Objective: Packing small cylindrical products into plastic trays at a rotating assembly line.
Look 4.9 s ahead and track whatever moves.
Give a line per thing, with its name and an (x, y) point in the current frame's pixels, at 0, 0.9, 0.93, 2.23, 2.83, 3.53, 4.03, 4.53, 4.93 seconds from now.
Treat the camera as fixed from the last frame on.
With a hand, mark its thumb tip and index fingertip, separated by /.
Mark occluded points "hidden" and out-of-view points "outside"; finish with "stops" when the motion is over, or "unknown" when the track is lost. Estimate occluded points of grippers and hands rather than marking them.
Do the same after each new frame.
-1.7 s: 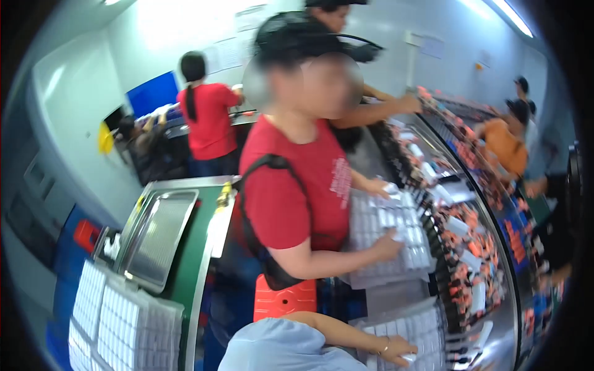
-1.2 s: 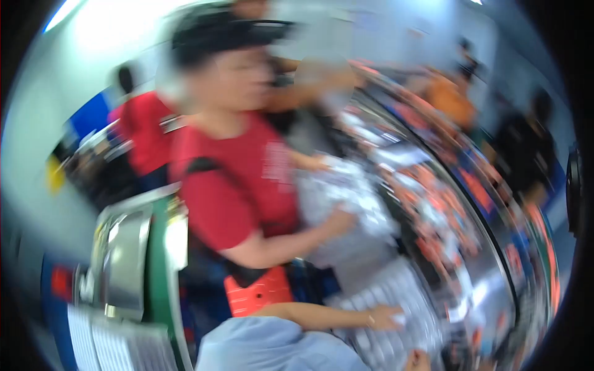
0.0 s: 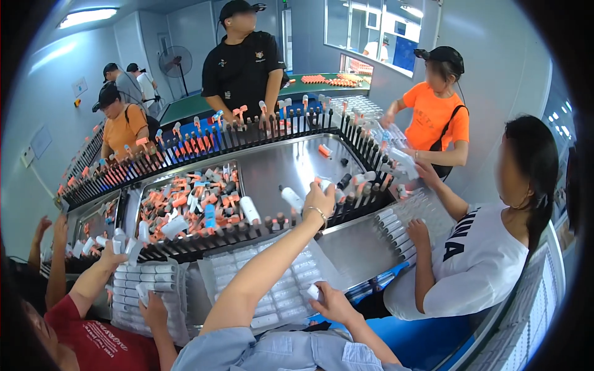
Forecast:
white plastic shell: (314, 291) (289, 183) (284, 186) (257, 209) (257, 209) hidden hidden hidden hidden
white plastic shell: (324, 185) (252, 211) (252, 211) (252, 211) (252, 211) hidden hidden hidden hidden
white plastic shell: hidden (265, 319) (265, 319) (288, 229) (246, 198) hidden hidden hidden hidden
white plastic shell: hidden hidden hidden (262, 321) (304, 261) (261, 201) hidden hidden hidden
white plastic shell: hidden hidden hidden hidden hidden hidden (233, 318) (250, 299) (313, 257)
left hand: (332, 185)/(317, 185) (241, 250)/(234, 240) (234, 260)/(230, 252) (293, 220)/(289, 223) (255, 201)/(240, 199) (237, 300)/(234, 293) (235, 249)/(242, 241) (232, 252)/(241, 251) (253, 270)/(244, 268)
right hand: (312, 301)/(317, 283) (288, 194)/(294, 185) (286, 195)/(291, 184) (273, 327)/(271, 315) (307, 271)/(307, 250) (266, 212)/(264, 188) (248, 318)/(247, 314) (261, 300)/(260, 292) (313, 264)/(318, 254)

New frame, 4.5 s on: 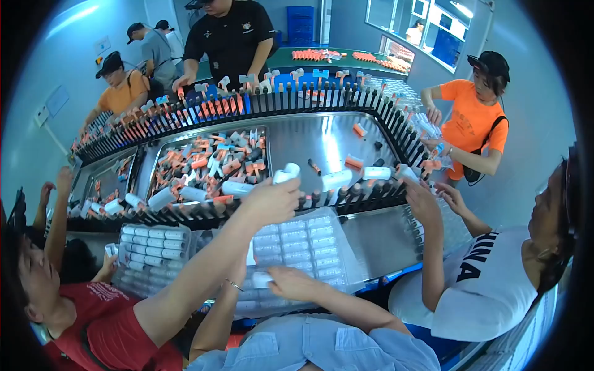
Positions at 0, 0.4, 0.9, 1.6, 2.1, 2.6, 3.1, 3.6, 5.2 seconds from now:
clear plastic tray: (292, 258) (292, 258) (292, 258) (292, 258) (292, 258) (292, 258) (292, 258) (292, 258) (219, 349)
white plastic shell: (262, 279) (336, 248) (389, 191) hidden hidden hidden hidden hidden hidden
white plastic shell: hidden (265, 250) (264, 252) (227, 254) (235, 244) (298, 236) (301, 171) (250, 187) hidden
white plastic shell: hidden hidden hidden hidden hidden (316, 259) (313, 257) (349, 179) hidden
left hand: (251, 229)/(261, 229) (270, 248)/(261, 244) (271, 251)/(260, 245) (232, 255)/(224, 251) (243, 247)/(232, 242) (304, 235)/(297, 226) (306, 173)/(291, 172) (246, 222)/(232, 209) outside
right hand: (273, 283)/(273, 274) (335, 255)/(341, 245) (384, 191)/(393, 183) (259, 266)/(259, 257) (255, 296)/(249, 283) (318, 266)/(321, 251) (316, 266)/(320, 251) (355, 188)/(350, 171) (318, 218)/(315, 213)

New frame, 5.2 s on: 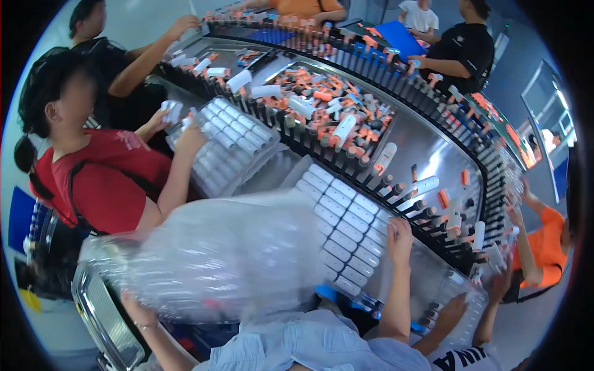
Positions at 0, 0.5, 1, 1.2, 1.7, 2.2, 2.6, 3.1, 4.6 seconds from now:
clear plastic tray: (209, 260) (161, 366) hidden hidden hidden hidden hidden hidden hidden
white plastic shell: (382, 225) (381, 221) (390, 212) (382, 213) (313, 102) (308, 118) hidden hidden hidden
white plastic shell: hidden hidden hidden hidden hidden (318, 183) (432, 191) (405, 160) hidden
left hand: (130, 295)/(125, 284) (129, 352)/(124, 349) (188, 286)/(186, 280) (304, 232)/(308, 224) (316, 205)/(321, 194) (319, 181)/(320, 171) (436, 194)/(426, 183) (408, 170)/(402, 153) (372, 209)/(377, 200)
right hand: (390, 225)/(391, 219) (384, 220)/(391, 214) (398, 216)/(403, 212) (388, 206)/(391, 203) (311, 116)/(318, 99) (372, 220)/(375, 216) (383, 228)/(385, 227) (387, 223)/(394, 219) (370, 236)/(374, 230)

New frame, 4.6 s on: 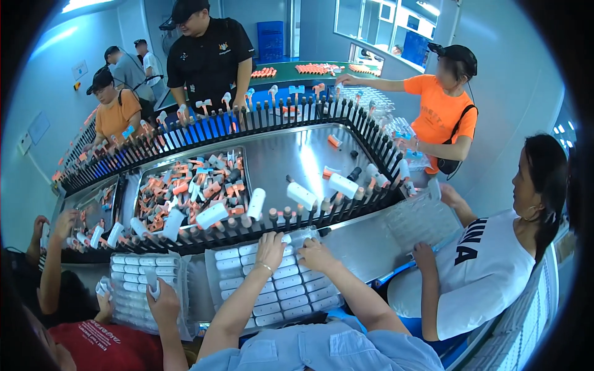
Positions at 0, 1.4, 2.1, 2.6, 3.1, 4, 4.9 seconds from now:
white plastic shell: (302, 241) (392, 194) (332, 190) (268, 197) (225, 205) hidden hidden
white plastic shell: (283, 239) (282, 262) (275, 261) (273, 262) (257, 256) (216, 211) (159, 212)
white plastic shell: hidden hidden hidden hidden (254, 265) (276, 270) (195, 182)
left hand: (283, 244)/(280, 234) (287, 261)/(277, 256) (281, 261)/(271, 255) (279, 261)/(270, 257) (260, 254)/(257, 253) (223, 215)/(219, 198) (226, 263)/(228, 254)
right hand: (302, 261)/(301, 254) (390, 196)/(393, 181) (330, 201)/(327, 184) (266, 203)/(265, 185) (282, 262)/(269, 254) (291, 260)/(286, 259) (231, 196)/(234, 182)

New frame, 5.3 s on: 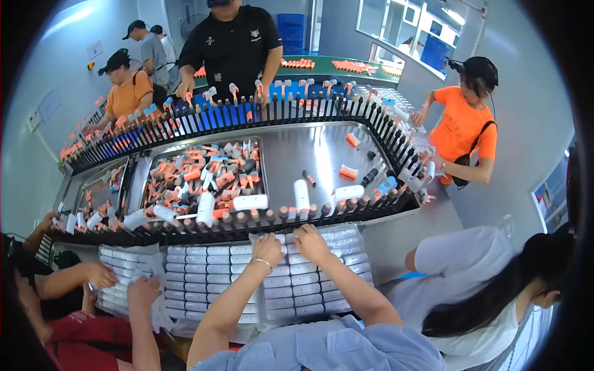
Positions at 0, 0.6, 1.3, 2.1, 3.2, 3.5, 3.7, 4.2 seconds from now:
clear tray of white shells: (314, 274) (314, 274) (314, 274) (314, 274) (314, 274) (314, 274) (314, 274) (336, 259)
white plastic shell: (277, 241) (350, 185) (291, 190) (291, 190) hidden hidden hidden hidden
white plastic shell: (295, 237) (349, 225) (318, 180) (240, 208) hidden hidden hidden hidden
white plastic shell: hidden hidden hidden hidden (289, 255) (279, 259) (302, 234) (300, 181)
white plastic shell: hidden hidden hidden hidden hidden (310, 244) (314, 240) (343, 233)
left hand: (283, 254)/(278, 247) (352, 191)/(343, 180) (306, 213)/(303, 199) (298, 245)/(296, 234) (286, 257)/(278, 250) (286, 259)/(275, 250) (308, 238)/(298, 226) (310, 185)/(297, 172)
right hand: (295, 240)/(295, 234) (351, 230)/(350, 227) (324, 186)/(324, 173) (288, 240)/(286, 230) (276, 218)/(278, 197) (310, 252)/(310, 249) (313, 251)/(312, 249) (340, 236)/(350, 226)

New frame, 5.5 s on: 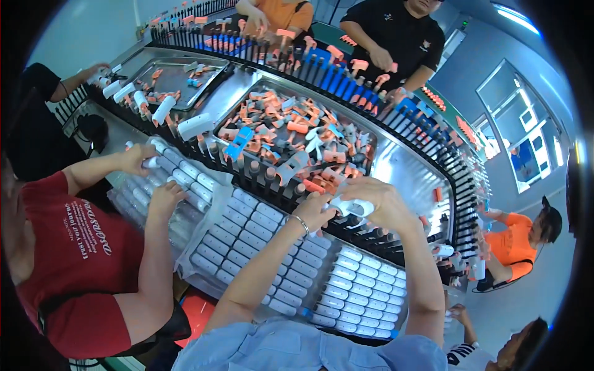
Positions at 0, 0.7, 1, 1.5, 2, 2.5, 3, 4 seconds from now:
white plastic shell: (358, 208) (389, 244) (417, 246) (364, 210) hidden hidden hidden hidden
white plastic shell: (334, 204) (282, 235) (309, 254) (286, 272) (361, 204) (316, 158) hidden hidden
white plastic shell: hidden hidden hidden (368, 264) (349, 250) (402, 247) hidden hidden
left hand: (335, 212)/(333, 202) (295, 231)/(291, 217) (318, 250)/(314, 236) (296, 272)/(285, 260) (372, 207)/(355, 196) (323, 173)/(309, 159) (299, 288)/(297, 276) (290, 281)/(290, 275)
right hand: (362, 209)/(347, 196) (374, 250)/(390, 226) (410, 254)/(420, 232) (361, 260)/(366, 255) (344, 254)/(349, 247) (396, 257)/(407, 239) (362, 201)/(368, 180) (343, 254)/(346, 243)

